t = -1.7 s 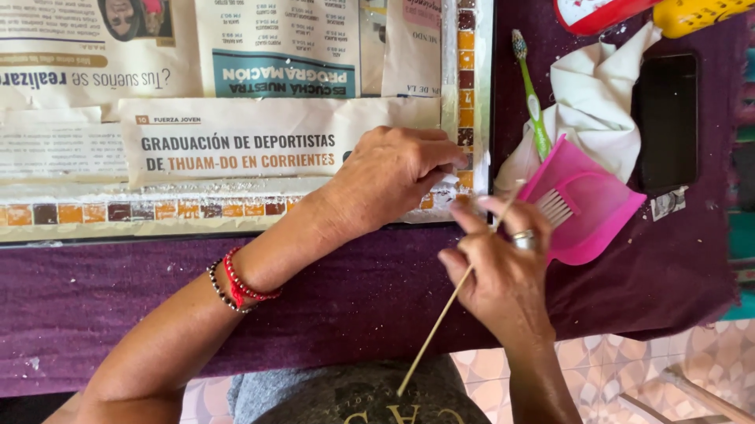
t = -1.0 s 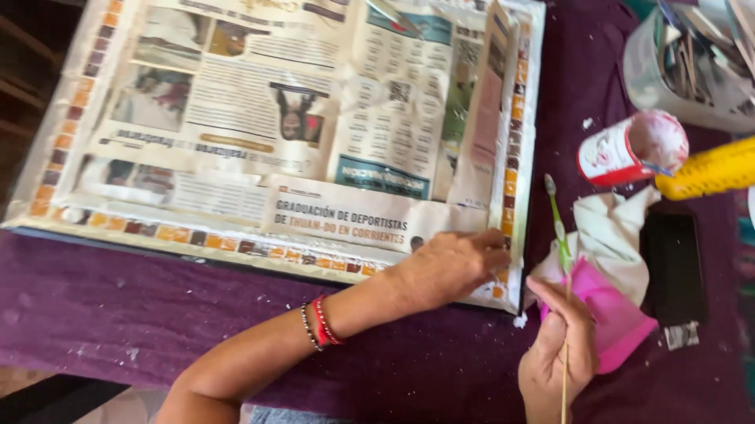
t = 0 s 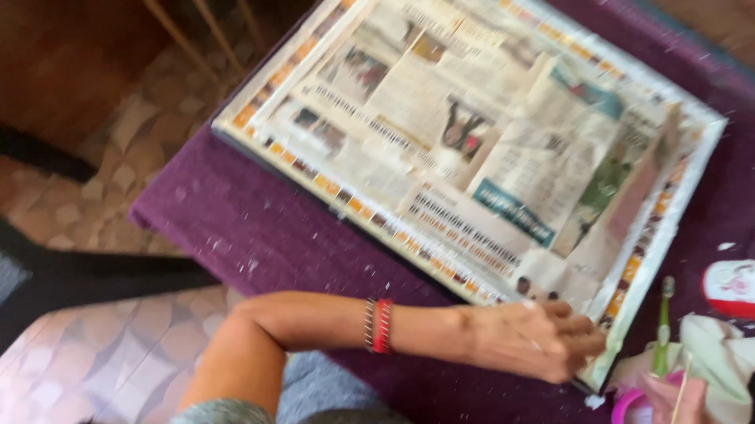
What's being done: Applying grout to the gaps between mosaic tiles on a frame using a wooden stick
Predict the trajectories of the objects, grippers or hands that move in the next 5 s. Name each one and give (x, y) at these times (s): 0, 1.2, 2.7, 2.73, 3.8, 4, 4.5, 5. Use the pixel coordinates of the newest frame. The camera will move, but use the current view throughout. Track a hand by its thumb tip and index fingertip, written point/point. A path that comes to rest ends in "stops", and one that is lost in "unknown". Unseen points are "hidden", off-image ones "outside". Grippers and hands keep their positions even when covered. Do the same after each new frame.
thin wooden stick: (681, 395) (505, 225) (486, 197) (486, 197) (530, 224) stops
green and white toothbrush: (663, 330) (663, 330) (663, 330) (663, 330) (663, 330) (663, 330) (674, 336) (518, 292)
left hand: (576, 351)/(556, 356) (408, 275)/(417, 268) (405, 270)/(413, 268) (406, 269)/(414, 267) (422, 292)/(434, 281) (428, 287)/(440, 273) (407, 232)/(449, 202) (370, 228)/(358, 186)
right hand: (676, 402)/(660, 393) (420, 224)/(422, 224) (418, 222)/(419, 215) (417, 221)/(419, 215) (644, 302)/(641, 294) (690, 374)/(687, 362) (662, 348)/(688, 346) (545, 313)/(546, 291)

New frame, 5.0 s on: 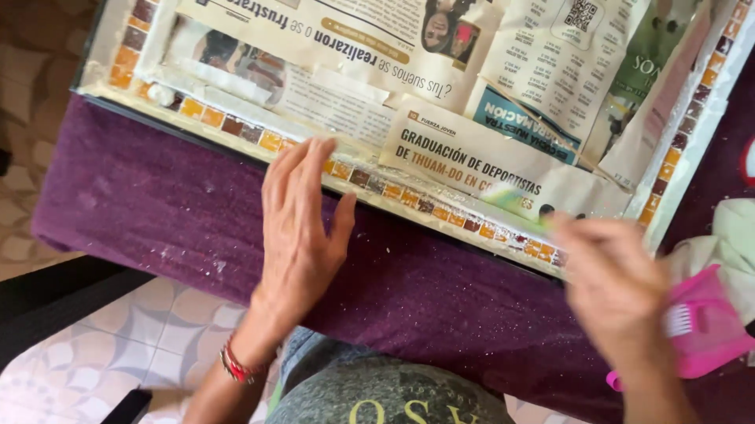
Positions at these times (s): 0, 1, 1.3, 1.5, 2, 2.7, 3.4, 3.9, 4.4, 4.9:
green and white toothbrush: (545, 224) (456, 219) (427, 205) (402, 191) (417, 206) (429, 206) (436, 209) (375, 181) (355, 168) (348, 171)
left hand: (351, 188)/(321, 142) (367, 201)/(302, 150) (366, 201)/(302, 151) (365, 201)/(299, 149) (364, 201)/(302, 150) (364, 202)/(300, 151) (365, 203)/(300, 154) (367, 203)/(291, 152) (365, 205)/(267, 147) (361, 205)/(252, 152)
right hand: (580, 244)/(580, 218) (480, 232)/(452, 212) (456, 217)/(423, 196) (441, 207)/(402, 184) (454, 210)/(415, 198) (462, 217)/(427, 198) (470, 223)/(432, 203) (409, 193)/(373, 176) (391, 178)/(352, 169) (391, 176)/(341, 165)

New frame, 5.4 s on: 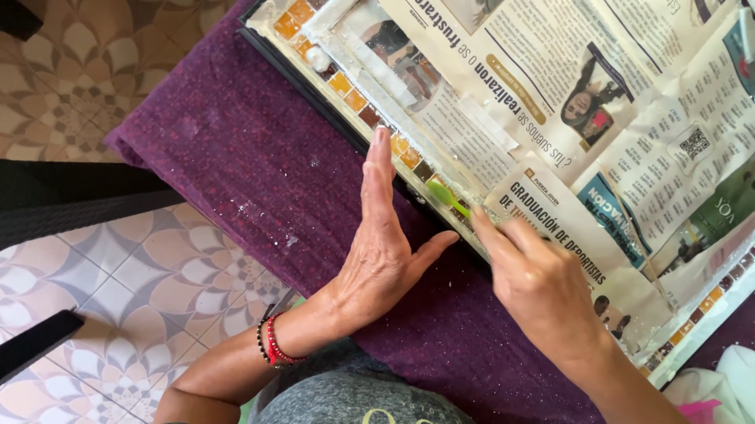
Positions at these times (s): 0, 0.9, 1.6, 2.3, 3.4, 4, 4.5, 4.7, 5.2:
green and white toothbrush: (472, 217) (419, 147) (545, 299) (556, 307) (538, 297) (538, 280) (564, 311) (543, 286) (565, 320)
left hand: (453, 224)/(374, 172) (441, 222)/(343, 173) (438, 222)/(360, 162) (435, 221)/(369, 159) (436, 218)/(371, 159) (441, 218)/(373, 159) (441, 217)/(377, 161) (446, 219)/(382, 163) (449, 221)/(379, 163)
right hand: (509, 239)/(474, 210) (457, 172)/(418, 135) (557, 324)/(543, 289) (563, 330)/(555, 301) (551, 317)/(544, 292) (553, 302)/(545, 277) (577, 336)/(569, 308) (557, 311)/(549, 285) (582, 350)/(572, 319)

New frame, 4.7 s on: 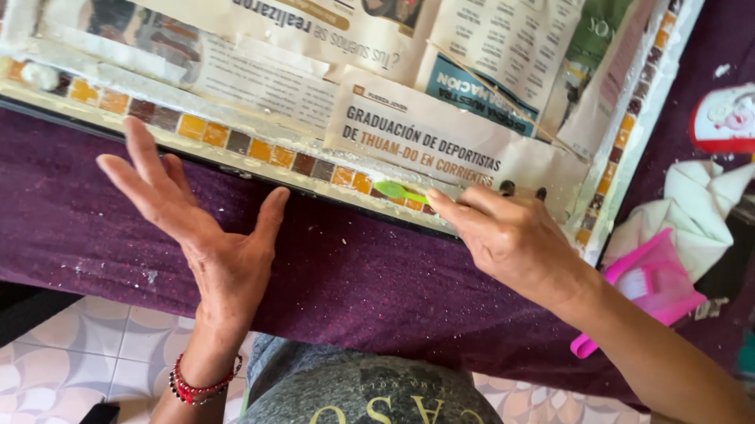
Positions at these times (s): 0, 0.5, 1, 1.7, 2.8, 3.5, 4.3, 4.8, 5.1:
green and white toothbrush: (432, 201) (472, 223) (485, 228) (490, 229) (509, 231) (509, 233) (470, 227) (516, 243) (498, 228)
left hand: (285, 183)/(109, 167) (285, 183)/(106, 169) (283, 183)/(100, 170) (285, 183)/(99, 169) (283, 180)/(104, 169) (282, 182)/(104, 169) (285, 181)/(102, 172) (284, 183)/(107, 171) (288, 184)/(114, 181)
right hand: (459, 219)/(434, 198) (502, 244)/(474, 220) (509, 241)/(485, 221) (513, 248)/(488, 222) (530, 248)/(510, 229) (531, 249)/(508, 229) (497, 239)/(473, 223) (542, 258)/(517, 237) (520, 245)/(500, 222)

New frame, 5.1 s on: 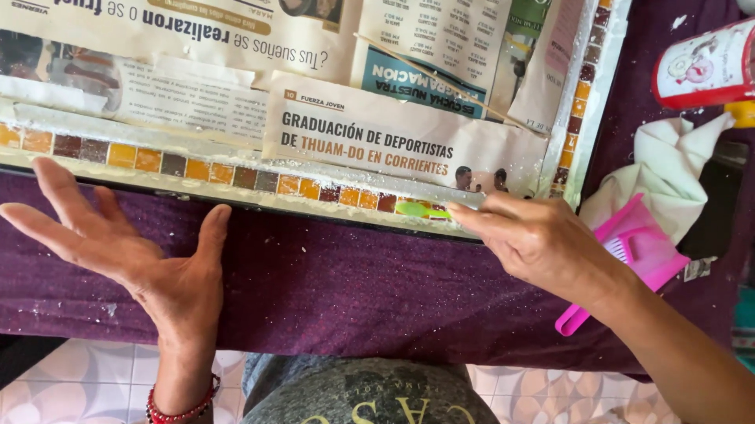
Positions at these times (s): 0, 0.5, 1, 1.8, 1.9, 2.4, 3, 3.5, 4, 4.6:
green and white toothbrush: (454, 216) (475, 218) (502, 224) (492, 231) (507, 236) (410, 215) (447, 214) (487, 228) (628, 241) (639, 160)
left hand: (229, 198)/(14, 223) (228, 201)/(18, 225) (232, 202)/(24, 229) (230, 203)/(16, 223) (231, 201)/(18, 224) (231, 204)/(16, 227) (231, 201)/(15, 227) (226, 202)/(14, 230) (367, 238)/(364, 196) (364, 238)/(373, 216)
right hand: (480, 230)/(454, 210) (497, 231)/(474, 213) (522, 240)/(498, 221) (512, 244)/(490, 226) (525, 250)/(503, 233) (433, 219)/(407, 207) (468, 227)/(445, 212) (505, 247)/(484, 226) (613, 241)/(624, 227) (624, 172)/(630, 132)

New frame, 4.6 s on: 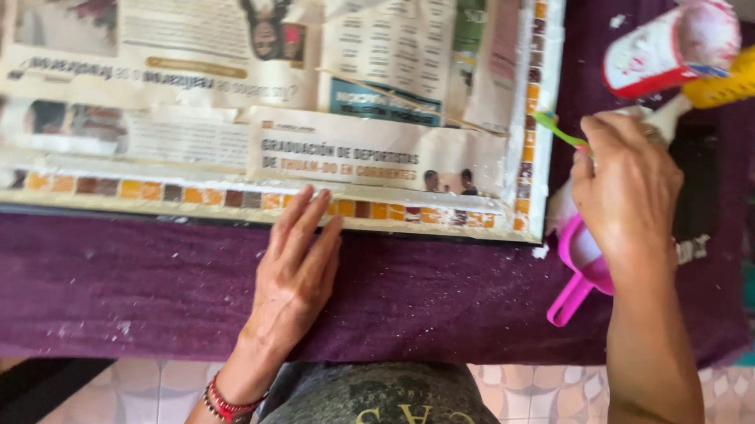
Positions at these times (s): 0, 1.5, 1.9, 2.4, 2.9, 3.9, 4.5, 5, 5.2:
thin wooden stick: (407, 102) (542, 241) (538, 242) (536, 245) (538, 249) (532, 253) stops
green and white toothbrush: (583, 145) (549, 135) stops
left hand: (335, 239)/(339, 218) (321, 244)/(339, 221) (320, 244)/(339, 221) (315, 244)/(337, 221) stops
right hand: (577, 159)/(574, 122) (426, 219)/(442, 221) (425, 220)/(441, 223) (423, 218)/(437, 223) (420, 222)/(434, 224) (416, 222)/(427, 225) (412, 224)/(423, 225) stops

